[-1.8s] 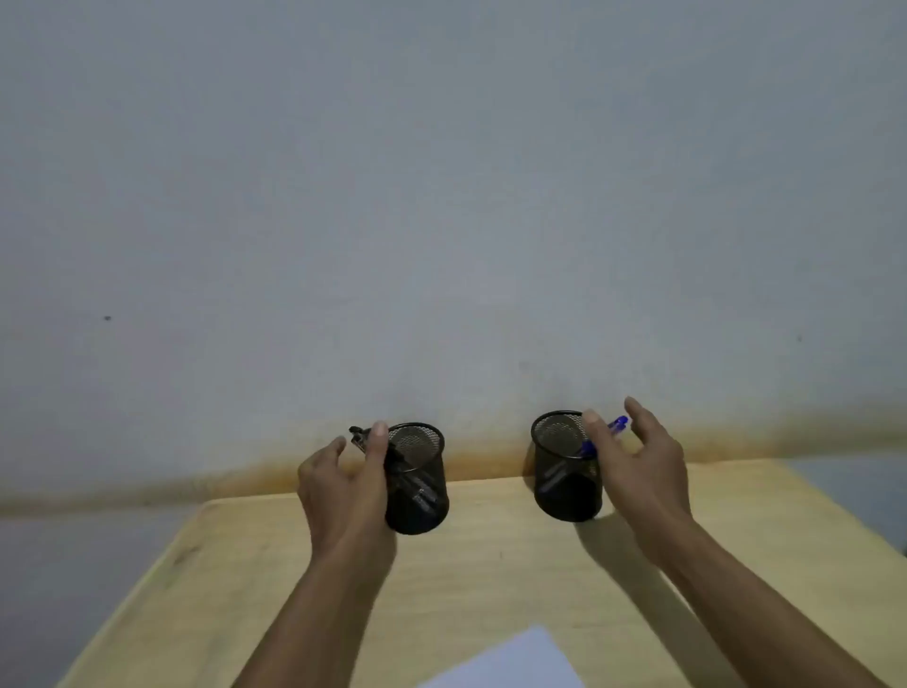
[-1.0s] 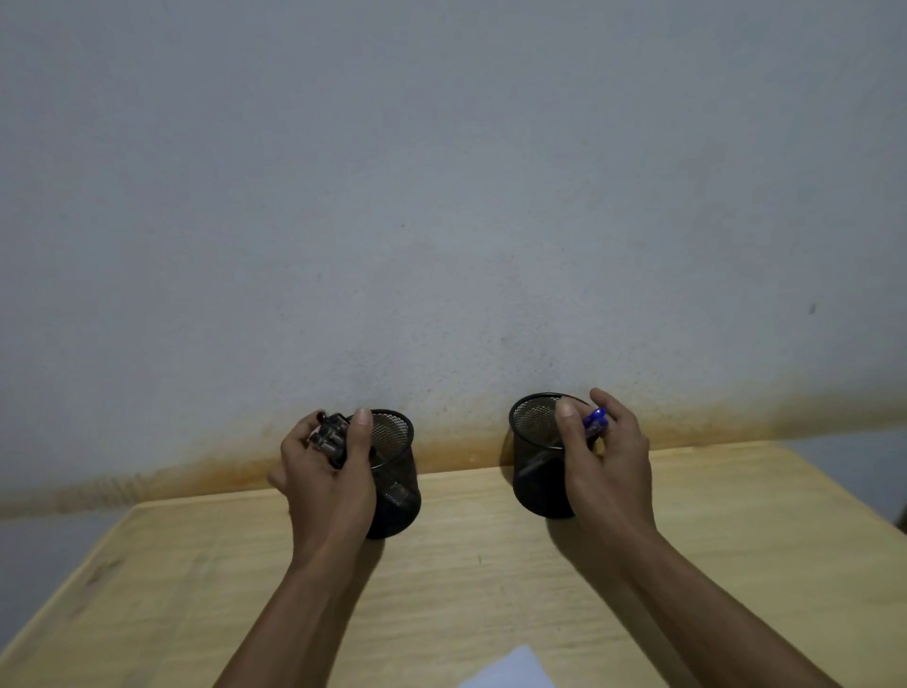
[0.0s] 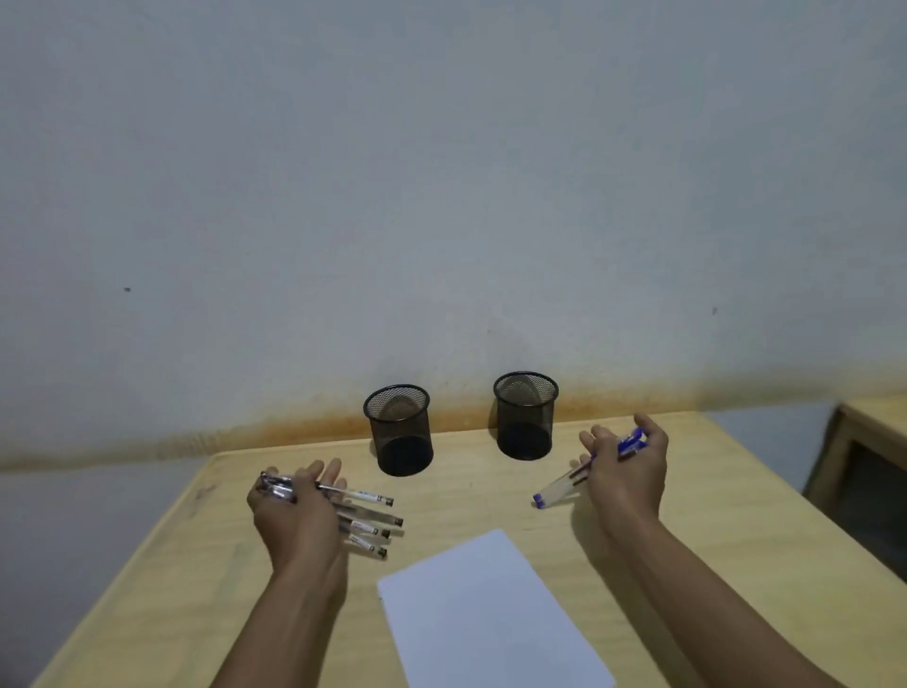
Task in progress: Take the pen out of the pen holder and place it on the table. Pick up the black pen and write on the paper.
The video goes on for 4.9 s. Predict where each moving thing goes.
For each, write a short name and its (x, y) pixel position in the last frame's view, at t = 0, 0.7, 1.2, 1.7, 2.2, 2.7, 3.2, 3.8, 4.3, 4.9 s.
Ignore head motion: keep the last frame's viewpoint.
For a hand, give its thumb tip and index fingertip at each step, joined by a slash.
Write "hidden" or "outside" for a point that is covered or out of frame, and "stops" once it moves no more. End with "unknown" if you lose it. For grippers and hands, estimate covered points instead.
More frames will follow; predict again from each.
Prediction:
bunch of black pens: (333, 511) (346, 568) (319, 569) stops
pair of blue pens: (591, 467) (588, 508) (566, 522) stops
black gel pen: (333, 489) (339, 518) (333, 522) (322, 518) (318, 488) (396, 494) (537, 461) (510, 515) (504, 597) (470, 598)
black gel pen: (347, 509) (357, 551) (338, 542) stops
black gel pen: hidden (349, 585) (322, 561) stops
clear pen cap with black clip: hidden hidden (296, 506) (288, 504) (277, 487) (336, 537) (316, 573) (295, 611) (274, 629) (274, 629)
left hand: (305, 478)/(291, 466) (303, 504)/(257, 498) (281, 568)/(240, 550) (276, 586)/(235, 556) (254, 569)/(208, 529) (367, 522)/(372, 508) (326, 587)/(324, 578) (329, 616)/(313, 583) outside/(415, 669) outside/(382, 660)
right hand: (599, 432)/(627, 414) (604, 481)/(612, 471) (420, 479)/(426, 464) (347, 516)/(359, 521) (360, 480)/(362, 484) (388, 491)/(389, 490) (517, 452)/(511, 462) (491, 504)/(483, 514) (489, 586)/(489, 616) (420, 639)/(426, 628)

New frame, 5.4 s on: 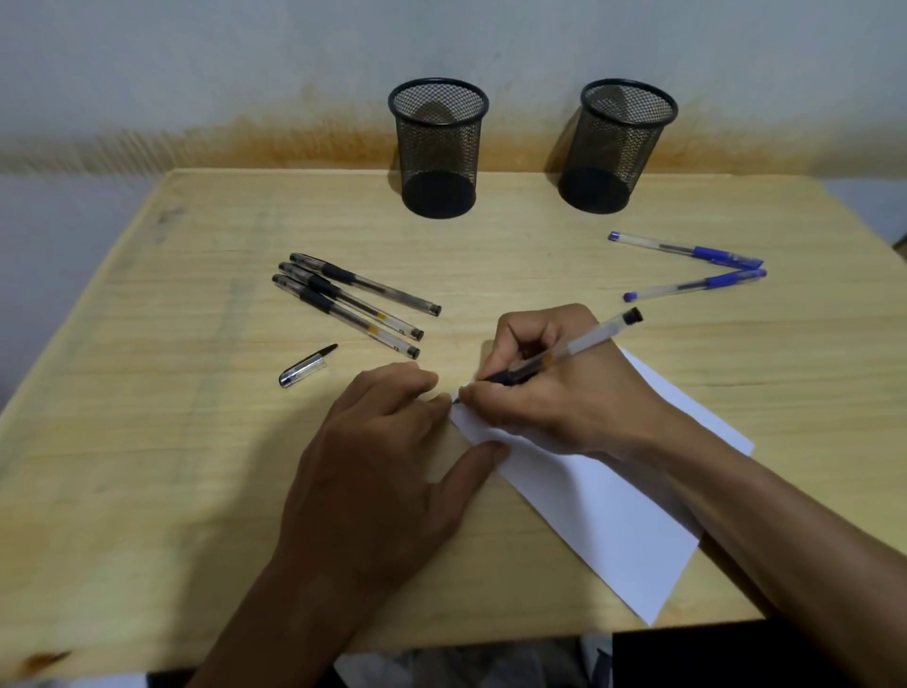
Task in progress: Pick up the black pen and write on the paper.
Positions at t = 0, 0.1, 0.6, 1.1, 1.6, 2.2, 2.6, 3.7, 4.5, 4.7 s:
black gel pen: (547, 359) (554, 358) (566, 359) (562, 371) (571, 369) (648, 343) outside hidden hidden hidden
clear pen cap with black clip: (306, 366) (306, 366) (306, 366) (306, 366) (306, 366) (306, 366) (313, 363) (515, 336) (539, 304) (555, 270)
left hand: (488, 445)/(444, 407) (487, 447)/(443, 405) (489, 443)/(443, 409) (492, 444)/(441, 414) (492, 445)/(441, 418) (492, 446)/(441, 410) (321, 370)/(296, 335) (497, 338)/(525, 325) (527, 301)/(542, 289) (566, 251)/(578, 229)
right hand: (470, 386)/(492, 389) (477, 392)/(499, 393) (480, 384)/(502, 388) (483, 388)/(505, 387) (488, 389)/(513, 384) (503, 351)/(536, 352) (565, 304)/(584, 288) (673, 285)/(630, 279) (686, 312)/(707, 298) (632, 314)/(632, 315)

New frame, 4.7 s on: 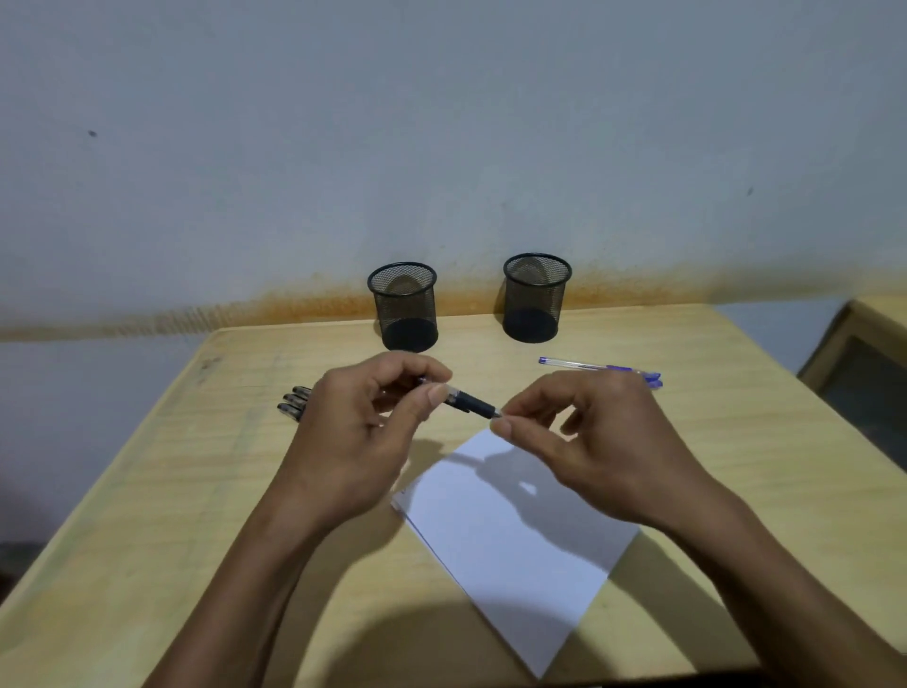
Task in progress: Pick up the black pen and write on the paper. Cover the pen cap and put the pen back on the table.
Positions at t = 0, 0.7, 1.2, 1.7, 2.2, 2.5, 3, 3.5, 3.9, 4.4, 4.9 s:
black gel pen: (492, 411) (464, 369) (464, 378) stops
black gel pen: (303, 393) (303, 393) (326, 400) (355, 384) (464, 371) (545, 323) (525, 370) (472, 392) (463, 425) (436, 433) (439, 431)
clear pen cap with black clip: (448, 394) (449, 352) stops
clear pen cap with black clip: hidden (304, 389) (301, 390) (324, 378) (416, 414) (420, 411) (345, 471) (330, 477) (317, 482) stops
left hand: (442, 384)/(449, 371) (403, 491)/(376, 470) (398, 492)/(366, 472) (349, 460)/(318, 420) (414, 423)/(419, 409) (399, 425)/(410, 426) (336, 479)/(330, 483) (428, 500)/(404, 470) (431, 518)/(410, 487) stops
right hand: (495, 422)/(500, 422) (470, 372)/(480, 376) (356, 405)/(374, 411) (417, 390)/(424, 396) (445, 385)/(443, 385) (521, 321)/(517, 335) (503, 369)/(495, 378) (462, 393)/(457, 404) (446, 467)/(453, 457) (438, 476)/(447, 467) (439, 478)/(457, 473)

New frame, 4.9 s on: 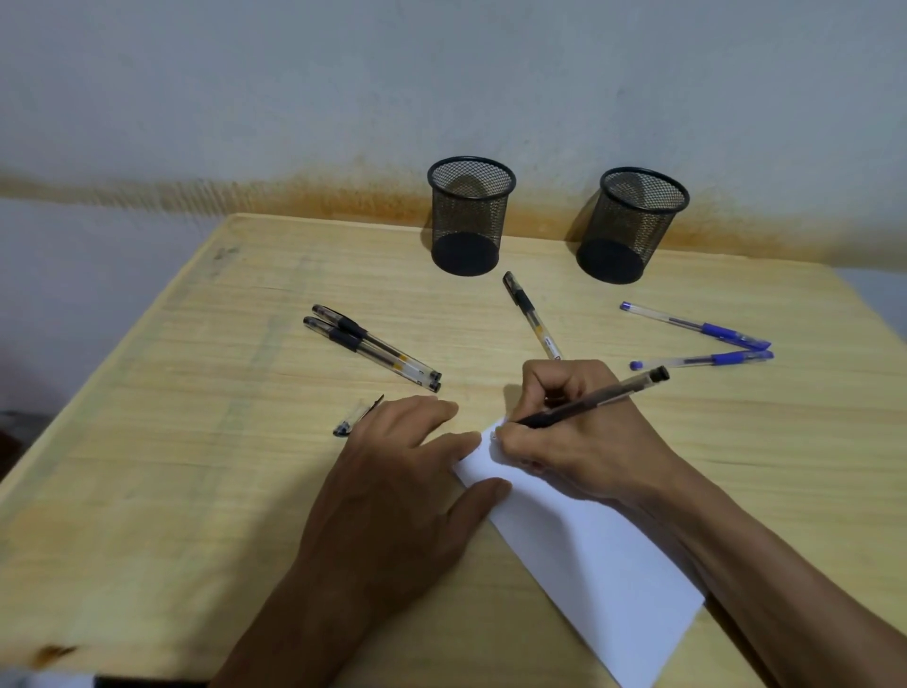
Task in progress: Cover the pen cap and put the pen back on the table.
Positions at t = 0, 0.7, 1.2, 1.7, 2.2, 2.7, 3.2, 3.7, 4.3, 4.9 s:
black gel pen: (584, 403) (586, 404) (589, 398) (626, 377) (586, 377) (755, 338) (736, 350) (743, 342) (820, 335) outside
clear pen cap with black clip: (357, 417) (357, 417) (357, 417) (369, 414) (382, 410) (534, 360) (557, 379) (573, 386) (657, 359) outside
left hand: (493, 482)/(468, 446) (496, 481)/(469, 443) (496, 480)/(467, 443) (444, 429)/(426, 410) (395, 408)/(388, 414) (521, 374)/(519, 357) (542, 389)/(546, 368) (553, 397)/(560, 375) (654, 366)/(683, 344) outside
right hand: (505, 436)/(530, 435) (512, 433)/(540, 430) (518, 426)/(543, 426) (538, 391)/(563, 390) (526, 394)/(533, 384) (685, 329)/(658, 327) (679, 345)/(646, 350) (685, 339)/(649, 343) (756, 329)/(720, 329) outside

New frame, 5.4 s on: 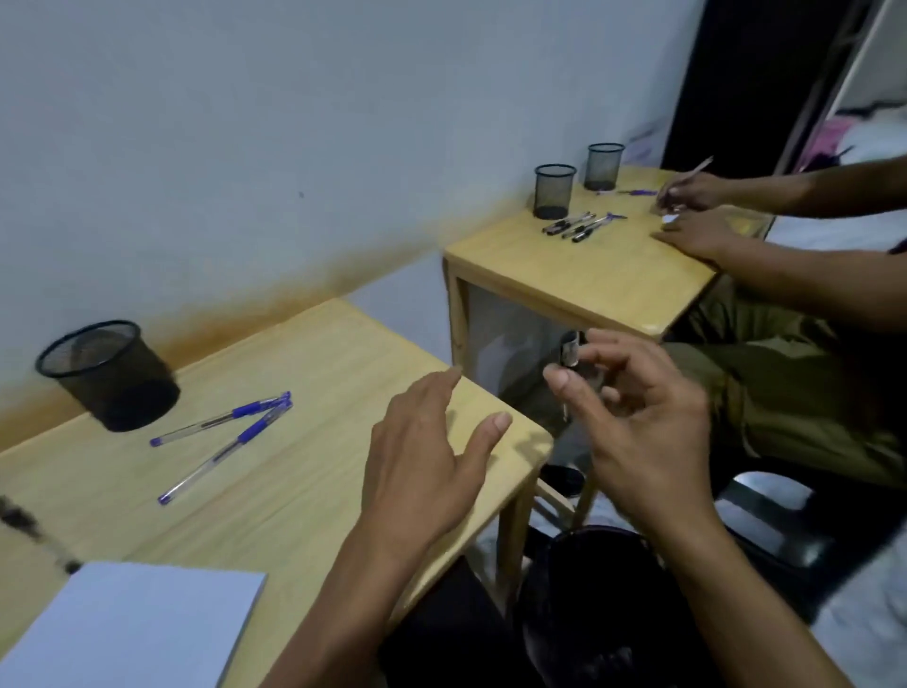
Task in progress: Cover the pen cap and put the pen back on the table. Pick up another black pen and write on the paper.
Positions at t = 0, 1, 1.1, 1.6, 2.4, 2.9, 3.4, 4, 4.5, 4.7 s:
left hand: (503, 413)/(460, 363) (520, 425)/(472, 394) (520, 425)/(472, 394) (473, 411)/(440, 375) outside outside outside outside outside outside
right hand: (553, 373)/(571, 359) (617, 499)/(674, 478) (615, 497)/(673, 475) (525, 422)/(551, 372) outside outside outside outside outside outside

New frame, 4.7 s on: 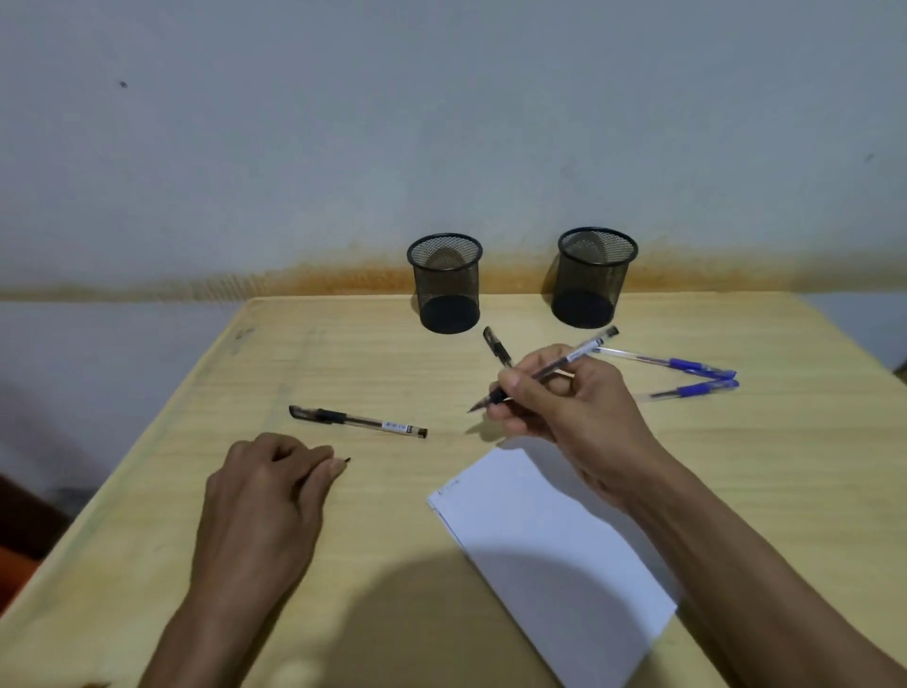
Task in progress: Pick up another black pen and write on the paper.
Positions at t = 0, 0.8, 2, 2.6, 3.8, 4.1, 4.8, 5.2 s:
black gel pen: (544, 370) (537, 417) (533, 442) (531, 443) (561, 416) (595, 404) (617, 397) (590, 424)
clear pen cap with black clip: (342, 462) (312, 470) (312, 470) (312, 470) (312, 470) (312, 470) (341, 460) (463, 444)
left hand: (333, 466)/(330, 465) (456, 530)/(445, 491) (453, 530)/(441, 486) (455, 531)/(436, 487) (455, 531)/(443, 489) (452, 525)/(440, 484) (355, 460)/(348, 453) (446, 458)/(454, 437)
right hand: (507, 377)/(511, 380) (483, 458)/(485, 443) (477, 469)/(495, 469) (484, 477)/(506, 473) (504, 439)/(526, 441) (534, 404)/(553, 407) (541, 396)/(550, 381) (531, 430)/(533, 412)

